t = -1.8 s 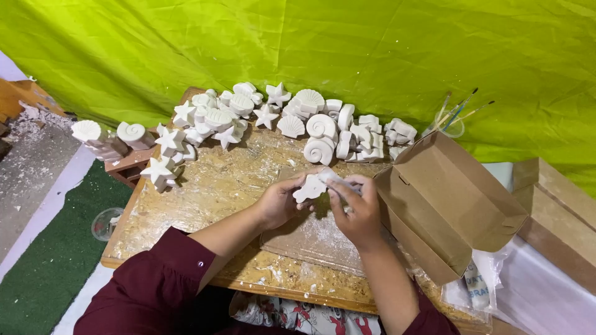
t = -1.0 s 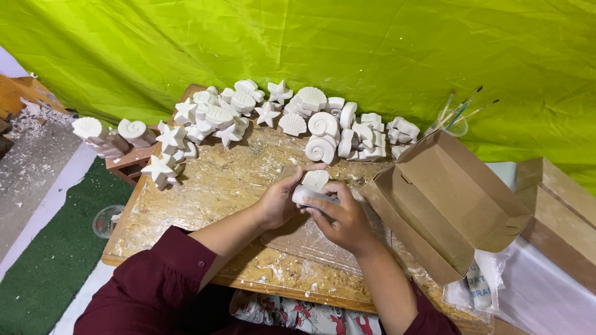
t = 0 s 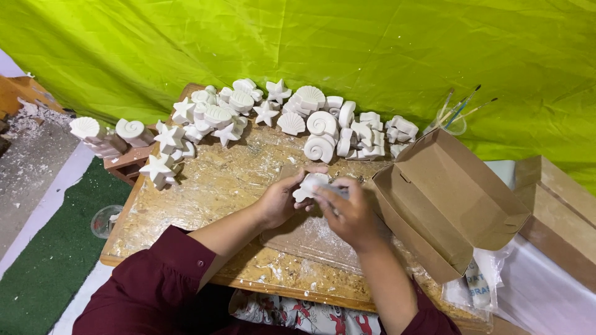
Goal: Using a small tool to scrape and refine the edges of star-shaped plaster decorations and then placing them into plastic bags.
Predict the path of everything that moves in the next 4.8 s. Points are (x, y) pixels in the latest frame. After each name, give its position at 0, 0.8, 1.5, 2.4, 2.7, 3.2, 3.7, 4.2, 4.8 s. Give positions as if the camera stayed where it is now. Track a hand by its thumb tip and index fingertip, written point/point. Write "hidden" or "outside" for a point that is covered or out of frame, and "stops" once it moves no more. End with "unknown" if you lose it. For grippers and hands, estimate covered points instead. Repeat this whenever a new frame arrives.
folded gray sandpaper strip: (327, 188) (326, 190) (341, 176) (339, 177) (339, 177) (339, 177) (319, 192) (321, 192) (328, 186)
left hand: (305, 172)/(325, 172) (305, 175)/(319, 171) (309, 177)/(318, 168) (314, 174)/(320, 164) (308, 175)/(319, 171) (309, 176)/(321, 159) (287, 164)/(320, 164) (279, 155)/(319, 156) (279, 156)/(321, 158)
right hand: (317, 198)/(315, 193) (319, 199)/(315, 194) (338, 185)/(335, 177) (337, 186)/(334, 177) (338, 186)/(335, 177) (337, 186)/(334, 176) (317, 202)/(311, 199) (315, 203)/(313, 200) (321, 197)/(318, 193)

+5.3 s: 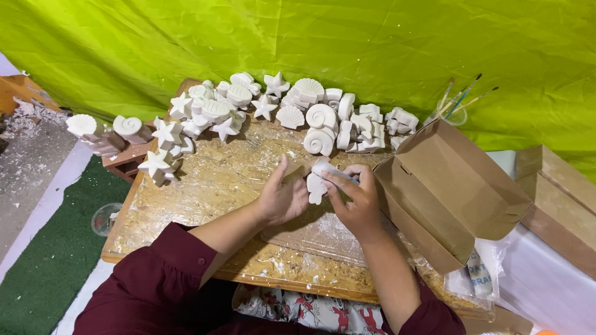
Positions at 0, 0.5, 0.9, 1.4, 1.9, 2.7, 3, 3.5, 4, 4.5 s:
white plaster conch shell: (317, 187) (316, 175) (305, 165) (308, 170) (314, 182) (312, 175) (315, 179) (304, 163) (314, 178) (301, 168)
folded gray sandpaper strip: (333, 173) (320, 183) (321, 182) (332, 173) (333, 170) (331, 172) (323, 178) (317, 185) (339, 167) (335, 193)
left hand: (285, 161)/(321, 167) (273, 148)/(325, 154) (262, 143)/(312, 144) (272, 150)/(315, 149) (282, 150)/(325, 156) (274, 149)/(320, 152) (281, 151)/(322, 154) (263, 140)/(311, 142) (285, 152)/(322, 159) (278, 147)/(305, 146)
right hand: (329, 184)/(324, 175) (315, 191)/(313, 186) (315, 193)/(312, 187) (327, 181)/(324, 175) (327, 182)/(323, 173) (327, 183)/(324, 175) (317, 189)/(314, 181) (313, 196)/(311, 191) (334, 177)/(333, 167) (338, 201)/(338, 193)

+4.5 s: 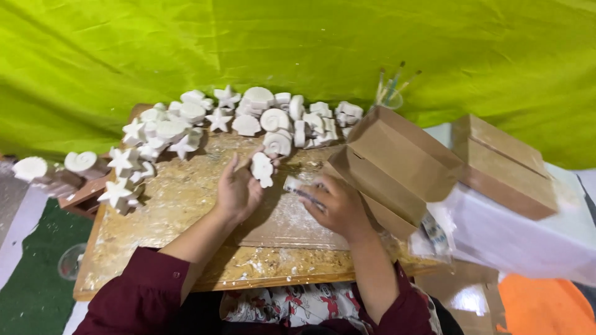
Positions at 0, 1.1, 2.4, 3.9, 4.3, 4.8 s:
white plaster conch shell: (263, 169) (277, 170) (283, 172) (275, 185) (288, 183) (308, 166)
folded gray sandpaper strip: (302, 188) (329, 224) stops
clear plastic bag: hidden (450, 214) (436, 207) (285, 143) (280, 151) (281, 161)
left hand: (235, 152)/(264, 147) (256, 154)/(281, 147) (279, 160)/(292, 162) (273, 160)/(296, 146) (268, 158)/(252, 126) (267, 150)/(267, 149)
right hand: (303, 194)/(302, 187) (462, 232)/(460, 239) (448, 253)/(451, 250) (281, 191)/(292, 181) (290, 190)/(293, 182) (312, 171)/(315, 163)

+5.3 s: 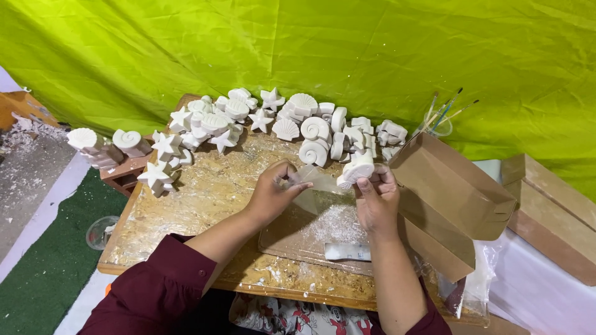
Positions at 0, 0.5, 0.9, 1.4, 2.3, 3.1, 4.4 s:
white plaster conch shell: (357, 170) (330, 179) (328, 181) (323, 183) (324, 188) (315, 181) (320, 180)
clear plastic bag: (319, 183) (315, 198) (312, 204) (306, 207) (312, 215) (308, 219) (328, 221)
left hand: (310, 188)/(298, 185) (316, 192)/(307, 185) (311, 184)/(311, 182) (308, 182)/(311, 175) (312, 179)/(314, 168) (305, 174)/(309, 167) (312, 185)/(315, 167)
right hand: (362, 179)/(371, 170) (333, 192)/(347, 181) (333, 191)/(343, 178) (328, 194)/(335, 181) (333, 191)/(339, 182) (340, 191)/(339, 169) (333, 192)/(335, 171)

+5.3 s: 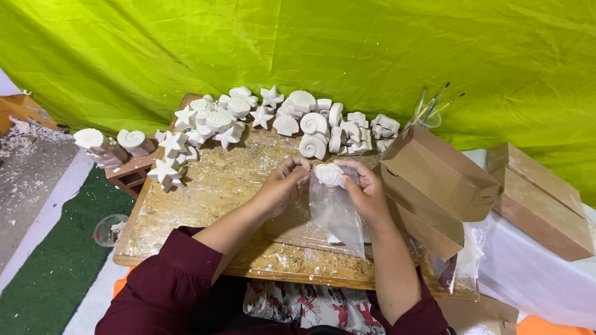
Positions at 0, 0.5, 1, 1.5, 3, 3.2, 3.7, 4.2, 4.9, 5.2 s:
white plaster conch shell: (329, 174) (326, 176) (326, 187) (321, 189) (318, 177) (323, 180) (318, 178) (326, 189) (318, 177) (316, 182)
clear plastic bag: (335, 211) (326, 214) (318, 217) (313, 216) (315, 198) (315, 196) (316, 196) (320, 202) (318, 185) (318, 193)
left hand: (307, 169)/(308, 165) (313, 173)/(312, 172) (312, 173)/(310, 172) (310, 173)/(309, 174) (320, 196)/(317, 180) (323, 192)/(322, 184) (320, 197)/(313, 171) (319, 181)/(322, 181) (309, 165)/(312, 162) (309, 171)/(312, 164)
right hand: (341, 182)/(336, 165) (329, 188)/(331, 171) (337, 190)/(330, 175) (321, 201)/(319, 184) (335, 180)/(341, 178) (345, 179)/(349, 174) (336, 179)/(341, 172) (343, 180)/(351, 167) (321, 191)/(327, 183) (319, 194)/(324, 188)

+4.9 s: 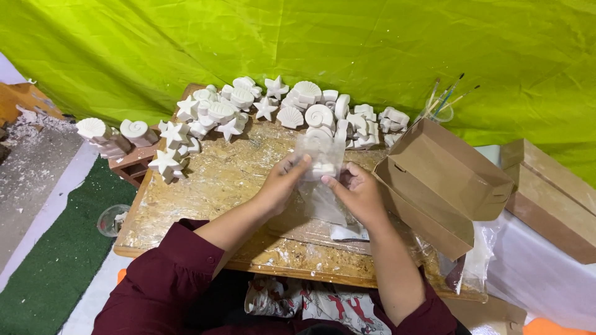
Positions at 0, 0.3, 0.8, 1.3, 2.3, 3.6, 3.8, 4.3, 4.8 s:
white plaster conch shell: (322, 171) (320, 176) (321, 182) (325, 176) (334, 162) (319, 165) (323, 168) (336, 188) (328, 184)
clear plastic bag: (321, 180) (322, 187) (317, 192) (315, 182) (373, 152) (359, 151) (366, 146) (354, 161) (333, 172)
left hand: (312, 159)/(316, 155) (313, 165)/(316, 157) (311, 172)/(314, 168) (307, 168)/(312, 166) (317, 172)/(309, 154) (317, 170)/(319, 170) (321, 173)/(322, 168) (325, 190)/(321, 178) (321, 173)/(319, 170)
right hand: (325, 186)/(331, 177) (322, 189)/(328, 182) (318, 196)/(323, 182) (319, 201)/(328, 189) (337, 172)/(366, 160) (341, 173)/(350, 169) (367, 164)/(366, 161) (373, 164)/(366, 181) (345, 165)/(353, 182)

